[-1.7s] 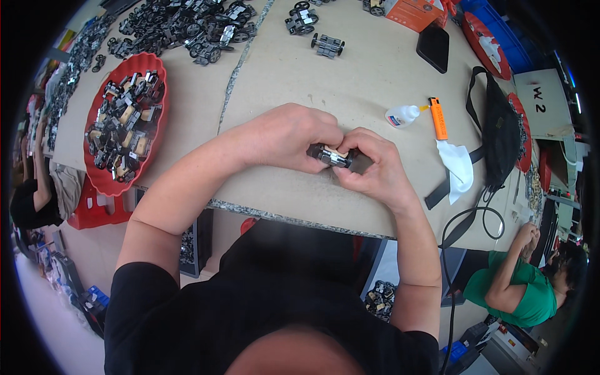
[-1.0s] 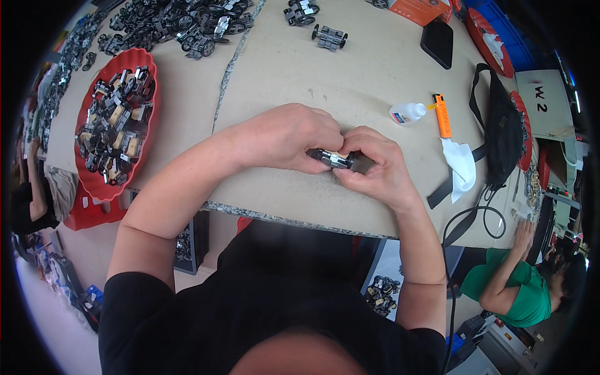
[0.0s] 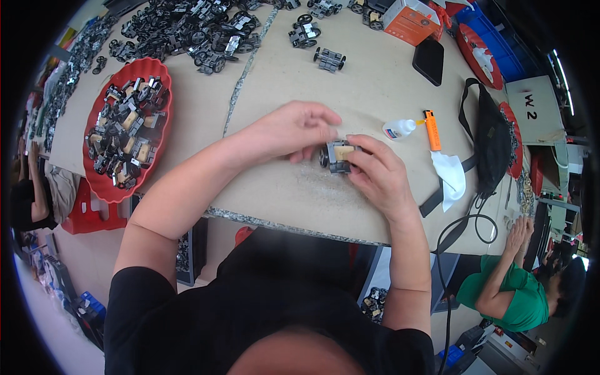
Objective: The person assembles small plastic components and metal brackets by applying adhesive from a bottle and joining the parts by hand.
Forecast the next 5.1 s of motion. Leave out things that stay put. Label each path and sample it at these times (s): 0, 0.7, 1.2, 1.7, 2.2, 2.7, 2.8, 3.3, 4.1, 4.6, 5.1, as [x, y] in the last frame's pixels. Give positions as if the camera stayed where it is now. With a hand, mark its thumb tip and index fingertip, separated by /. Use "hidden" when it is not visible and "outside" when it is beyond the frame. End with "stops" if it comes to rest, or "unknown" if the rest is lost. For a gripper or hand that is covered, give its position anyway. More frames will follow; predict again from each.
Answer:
assembled toy car with tan seat: [337, 157] [332, 156] [337, 160] [341, 160] [338, 170] [337, 168] [336, 173] [340, 171] [340, 174] [300, 106] hidden
left hand: [335, 136]/[338, 130] [329, 156]/[334, 147] [327, 161]/[337, 147] [341, 159]/[340, 149] [334, 153]/[343, 164] [317, 173]/[335, 153] [317, 176]/[332, 158] [320, 174]/[332, 162] [328, 183]/[337, 167] [278, 108]/[297, 94] [142, 117]/[138, 90]
right hand: [355, 169]/[353, 154] [339, 164]/[337, 151] [342, 163]/[344, 151] [345, 161]/[345, 150] [341, 182]/[344, 147] [338, 184]/[348, 167] [338, 186]/[347, 170] [338, 183]/[346, 168] [341, 184]/[345, 169] [355, 157]/[362, 132] [352, 208]/[355, 196]

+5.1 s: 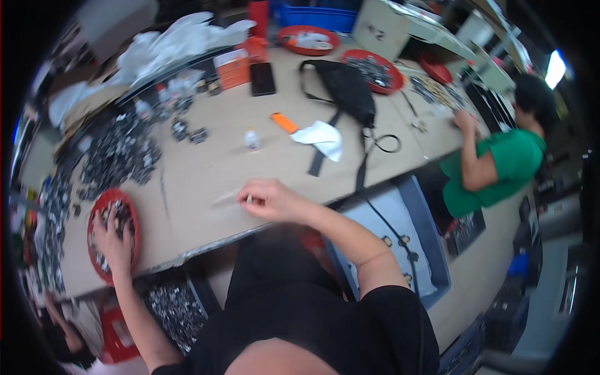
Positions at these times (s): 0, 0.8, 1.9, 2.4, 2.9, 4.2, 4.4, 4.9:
white glue bottle with yellow nozzle: [251, 140] [251, 140] [251, 140] [251, 140] [252, 143] [242, 142] [239, 145] [238, 148]
tan toy seat with metal brackets: hidden [418, 126] [265, 194] [242, 177] [241, 170] [223, 166] stops
tan toy seat with metal brackets: hidden [413, 125] [266, 198] [241, 182] stops
left hand: [121, 228]/[111, 211] [205, 192]/[204, 175] [224, 159]/[226, 145] [229, 181]/[228, 166] [242, 181]/[243, 172] [227, 173]/[228, 159] stops
right hand: [250, 207]/[247, 199] [410, 123]/[427, 118] [263, 202]/[255, 185] [272, 166]/[277, 144] [256, 150]/[259, 135] [258, 136]/[256, 135] [254, 143]/[255, 139] [253, 150]/[254, 143]

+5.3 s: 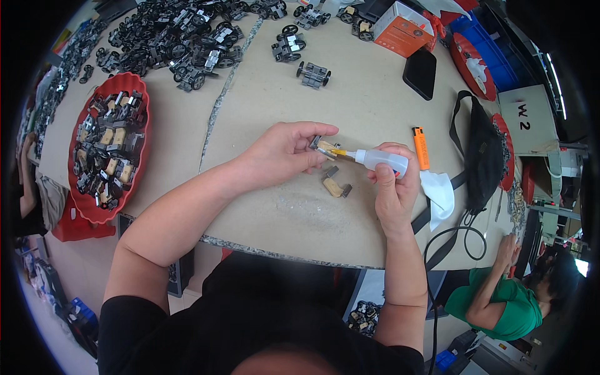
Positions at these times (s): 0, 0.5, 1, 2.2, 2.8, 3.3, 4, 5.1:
white glue bottle with yellow nozzle: [381, 161] [380, 163] [380, 164] [382, 164] [381, 167] [380, 166] [408, 148] [392, 142]
tan toy seat with metal brackets: [325, 147] [325, 149] [325, 148] [325, 147] [325, 148] [325, 148] [325, 144] [339, 157]
left hand: [323, 161]/[337, 135] [323, 161]/[336, 136] [323, 160]/[336, 136] [325, 159]/[336, 136] [323, 160]/[336, 136] [323, 161]/[337, 137] [324, 154]/[336, 130] [339, 166]/[352, 134]
right hand: [379, 165]/[385, 153] [375, 168]/[384, 155] [373, 168]/[384, 154] [373, 170]/[386, 157] [370, 172]/[384, 159] [369, 172]/[385, 158] [404, 156]/[415, 143] [353, 166]/[346, 152]

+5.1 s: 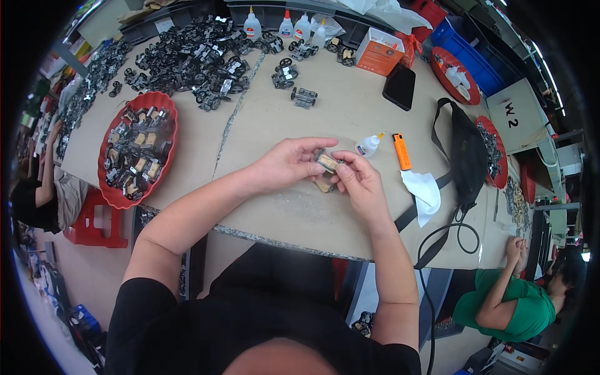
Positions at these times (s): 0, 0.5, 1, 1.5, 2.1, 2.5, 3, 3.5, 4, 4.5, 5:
tan toy seat with metal brackets: [327, 162] [333, 160] [340, 150] [337, 150] [317, 161] [317, 163] [316, 165] stops
black wheeled toy car chassis: [303, 97] [305, 100] [294, 172] [302, 174] [312, 171] [308, 170] [306, 169] [307, 168] [306, 168] [311, 173] [311, 171]
left hand: [327, 169]/[338, 143] [299, 104]/[308, 88] [283, 165]/[296, 153] [293, 182]/[302, 167] [304, 180]/[314, 166] [301, 179]/[307, 161] [303, 180]/[308, 160] [305, 182]/[308, 161] [303, 180]/[308, 160] [304, 186]/[309, 161] [303, 179]/[313, 162]
right hand: [339, 168]/[334, 159] [346, 166]/[340, 167] [350, 160]/[342, 154] [345, 161]/[339, 156] [329, 171]/[325, 167] [328, 172]/[325, 168] [330, 174]/[325, 170] [329, 174]/[322, 166] [324, 182]/[318, 168] [315, 193]/[317, 171] [319, 187]/[323, 168]

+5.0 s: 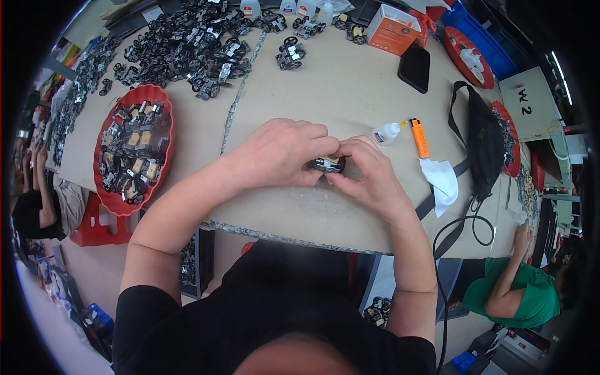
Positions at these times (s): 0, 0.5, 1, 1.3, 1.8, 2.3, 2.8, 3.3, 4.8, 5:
tan toy seat with metal brackets: [328, 159] [324, 160] [324, 163] [323, 165] [324, 166] [322, 166] [334, 149] [330, 143] [333, 159] [333, 159]
black wheeled toy car chassis: [326, 165] [324, 164] [323, 168] [323, 170] [323, 171] [322, 171] [332, 156] [330, 148] [333, 162] [333, 162]
left hand: [316, 170]/[326, 153] [315, 171]/[317, 156] [314, 177]/[319, 163] [314, 178]/[320, 163] [315, 178]/[323, 165] [313, 177]/[320, 165] [327, 137]/[330, 102] [325, 143]/[325, 138] [330, 155]/[325, 153] [326, 156]/[324, 152]
right hand: [334, 178]/[337, 158] [334, 176]/[335, 159] [332, 178]/[334, 164] [333, 181]/[335, 165] [334, 180]/[335, 165] [333, 180]/[334, 164] [348, 169]/[347, 151] [355, 145]/[361, 121] [337, 159]/[335, 151] [338, 160]/[334, 153]

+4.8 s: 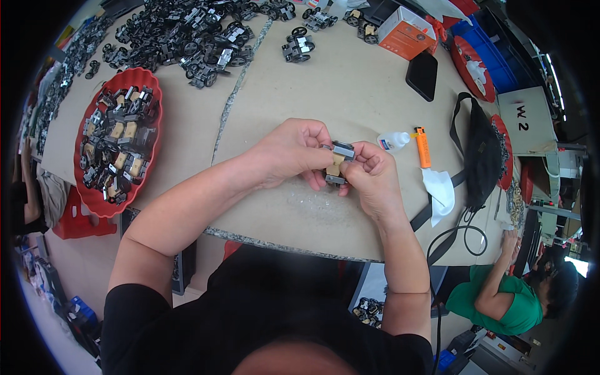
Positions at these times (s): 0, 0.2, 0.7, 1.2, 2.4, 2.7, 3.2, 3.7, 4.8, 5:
tan toy seat with metal brackets: [337, 163] [337, 163] [339, 169] [337, 174] [334, 178] [340, 171] [341, 164] [338, 149] [321, 158] [318, 160]
black wheeled toy car chassis: [337, 167] [337, 166] [337, 178] [336, 181] [333, 184] [338, 177] [337, 173] [338, 153] [319, 161] [316, 163]
left hand: [335, 160]/[330, 156] [331, 160]/[328, 156] [329, 157]/[340, 169] [316, 190]/[336, 165] [311, 192]/[319, 174] [314, 185]/[331, 162] [334, 158]/[341, 156] [332, 143]/[331, 136] [316, 157]/[319, 146] [312, 157]/[317, 146]
right hand: [341, 164]/[339, 155] [341, 165]/[338, 156] [336, 190]/[343, 153] [333, 195]/[346, 175] [329, 196]/[340, 181] [336, 188]/[345, 172] [351, 176]/[346, 163] [357, 152]/[354, 134] [322, 163]/[325, 155] [321, 163]/[325, 153]

